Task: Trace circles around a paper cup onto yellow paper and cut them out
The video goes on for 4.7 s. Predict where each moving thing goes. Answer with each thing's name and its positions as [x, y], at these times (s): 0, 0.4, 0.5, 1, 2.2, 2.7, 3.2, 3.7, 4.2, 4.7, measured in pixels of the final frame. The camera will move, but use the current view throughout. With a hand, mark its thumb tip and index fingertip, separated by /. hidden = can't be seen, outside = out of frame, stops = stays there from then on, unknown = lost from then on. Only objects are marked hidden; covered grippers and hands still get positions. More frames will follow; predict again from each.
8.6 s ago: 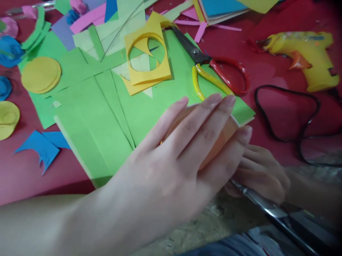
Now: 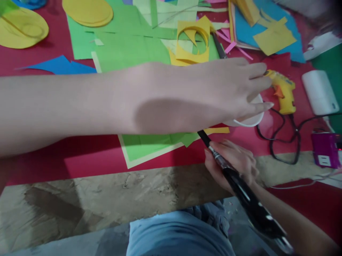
red and white paper cup: hidden hidden [247, 114] [247, 113] [244, 115] [232, 115] [233, 112] [187, 3] [258, 15] [266, 20]
black pen: [243, 192] [228, 177] [224, 175] [221, 177] [250, 176] [313, 162] [279, 160] [293, 161] [298, 160] [300, 153]
right hand: [207, 149]/[206, 147] [202, 144]/[198, 138] [203, 143]/[196, 137] [209, 146]/[195, 142] [218, 154]/[213, 149] [259, 147]/[267, 135] [242, 147]/[236, 133] [246, 151]/[251, 134] [249, 148]/[252, 136] [253, 149]/[253, 135]

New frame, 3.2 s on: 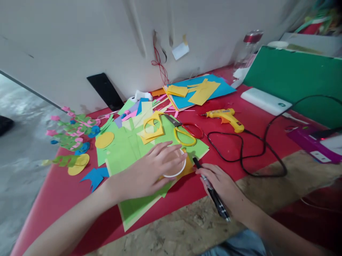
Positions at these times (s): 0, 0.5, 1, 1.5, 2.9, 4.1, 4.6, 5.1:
red and white paper cup: [174, 164] [130, 137] [167, 114] [184, 99] [189, 107] stops
folded yellow paper rectangle: [184, 168] [184, 168] [184, 168] [184, 168] [184, 168] [165, 160] [150, 161] [115, 126]
black pen: [211, 190] [217, 188] [219, 187] [219, 180] [247, 103] [246, 111] stops
left hand: [173, 175]/[189, 158] [113, 127]/[127, 121] [162, 108]/[157, 101] [190, 92]/[186, 86] [194, 113]/[190, 94] [158, 169]/[161, 164] [134, 164]/[136, 155] [103, 136]/[110, 134]
right hand: [209, 180]/[195, 172] [212, 183]/[200, 170] [212, 180]/[202, 171] [215, 180]/[202, 171] [241, 107]/[243, 105] [172, 150]/[172, 150] [184, 135]/[183, 128] [180, 135]/[178, 118]

